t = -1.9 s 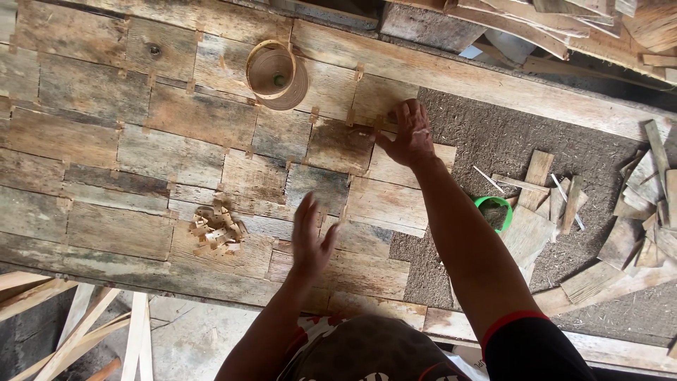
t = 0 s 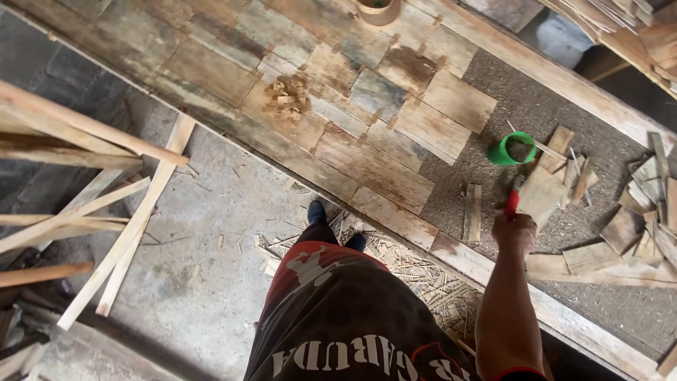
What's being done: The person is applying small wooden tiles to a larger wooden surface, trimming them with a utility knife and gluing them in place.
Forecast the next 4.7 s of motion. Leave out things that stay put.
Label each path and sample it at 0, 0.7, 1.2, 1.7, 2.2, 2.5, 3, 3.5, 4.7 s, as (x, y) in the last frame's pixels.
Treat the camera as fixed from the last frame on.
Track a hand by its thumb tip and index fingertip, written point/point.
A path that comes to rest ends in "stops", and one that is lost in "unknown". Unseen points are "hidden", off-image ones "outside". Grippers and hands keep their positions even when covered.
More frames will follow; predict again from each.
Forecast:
red utility knife: (513, 201) (510, 225) (449, 238) (438, 226) (434, 220) (428, 217) (418, 207) (414, 203) (379, 162)
pile of brown tape scraps: (287, 96) (287, 96) (287, 96) (275, 81) (260, 80) (258, 82) (271, 84) stops
left hand: (260, 350)/(276, 353) (314, 196)/(308, 156) (345, 144)/(345, 103) (323, 115)/(314, 75) (298, 94)/(285, 54) (293, 90)/(276, 51) (289, 116)/(287, 78) (290, 135)/(300, 100) (263, 146)/(248, 112)
right hand: (502, 213)/(515, 221) (490, 231)/(489, 234) (429, 242)/(438, 246) (418, 233)/(429, 236) (414, 228)/(423, 228) (410, 224)/(419, 224) (402, 216)/(411, 216) (397, 210)/(406, 211) (367, 162)/(364, 160)

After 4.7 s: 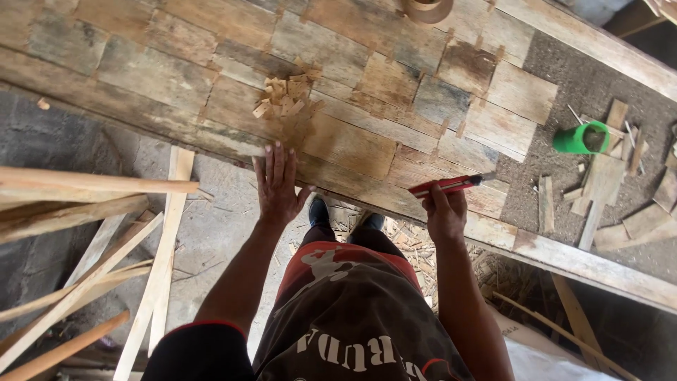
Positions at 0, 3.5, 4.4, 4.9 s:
red utility knife: (452, 184) (438, 125) (450, 95) (451, 95)
left hand: (315, 185)/(290, 149) outside/(305, 362) (366, 202)/(353, 169) (367, 207)/(354, 170)
right hand: (436, 186)/(433, 183) (424, 134)/(432, 133) (432, 104)/(439, 105) (432, 105)/(440, 105)

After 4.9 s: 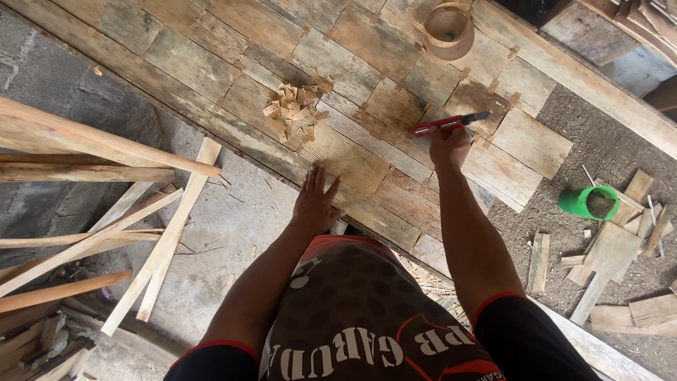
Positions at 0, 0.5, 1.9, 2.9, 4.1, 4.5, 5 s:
red utility knife: (451, 123) (449, 123) (432, 135) (411, 141) (447, 106) (444, 110) (443, 118)
left hand: (345, 212)/(340, 174) (348, 206)/(339, 173) (347, 207)/(339, 172) (335, 199)/(333, 159) (352, 165)/(347, 122) stops
right hand: (431, 128)/(439, 131) (430, 128)/(438, 130) (422, 137)/(428, 138) (402, 142)/(407, 143) (432, 106)/(436, 111) (427, 111)/(434, 114) (430, 119)/(433, 123)

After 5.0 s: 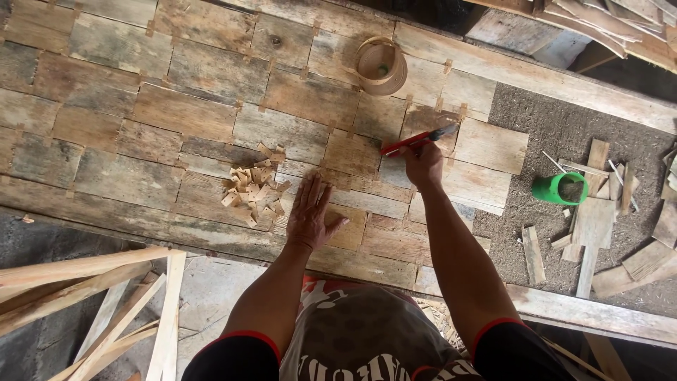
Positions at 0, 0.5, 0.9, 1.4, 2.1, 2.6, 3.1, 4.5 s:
red utility knife: (419, 140) (433, 131) (436, 125) (432, 131) (428, 134) (449, 91) (450, 84) (490, 78)
right hand: (407, 145)/(411, 147) (420, 134)/(424, 133) (418, 133)/(422, 133) (419, 135)/(424, 135) (417, 141)/(422, 141) (431, 99)/(438, 100) (431, 91)/(438, 90) (470, 84)/(472, 83)

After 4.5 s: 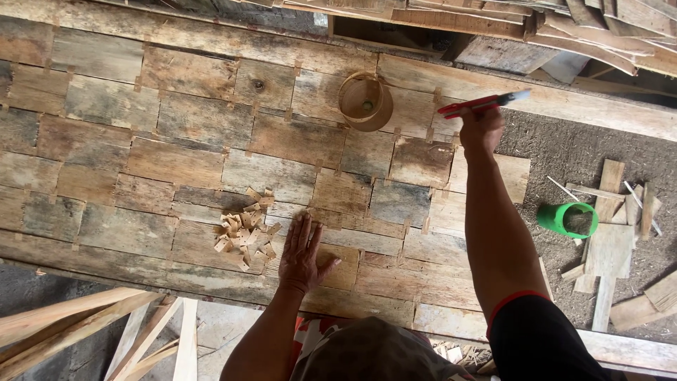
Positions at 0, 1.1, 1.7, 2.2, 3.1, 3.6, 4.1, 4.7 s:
red utility knife: (483, 104) (447, 129) (477, 88) (471, 77) (402, 69) (448, 61) (487, 129) (490, 132)
roll of brown paper tape: (365, 102) (365, 102) (362, 103) (302, 96) stops
left hand: (338, 258)/(318, 220) (358, 180)/(348, 162) (362, 136)/(378, 93) (321, 136)/(311, 87) (378, 127)/(363, 81) (380, 114)/(363, 82) (398, 162)/(383, 122) (368, 258)/(347, 221)
right hand: (463, 110)/(466, 109) (438, 138)/(443, 136) (458, 94)/(464, 92) (457, 82)/(462, 82) (391, 78)/(399, 78) (431, 65)/(436, 66) (473, 134)/(475, 132) (478, 133)/(480, 131)

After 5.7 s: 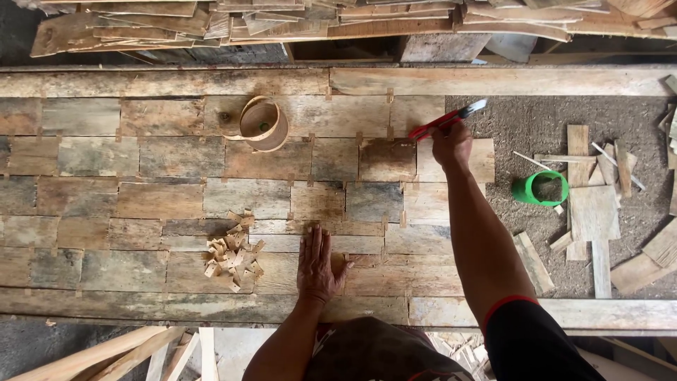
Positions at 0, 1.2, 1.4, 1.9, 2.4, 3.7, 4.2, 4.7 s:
red utility knife: (447, 119) (456, 126) (449, 122) (418, 116) (419, 119) (410, 130) (446, 152) (455, 161)
right hand: (434, 125)/(435, 125) (438, 133)/(438, 133) (433, 130)/(435, 130) (408, 123)/(412, 123) (409, 126)/(412, 124) (404, 140)/(407, 139) (434, 161)/(438, 159) (439, 168)/(440, 167)

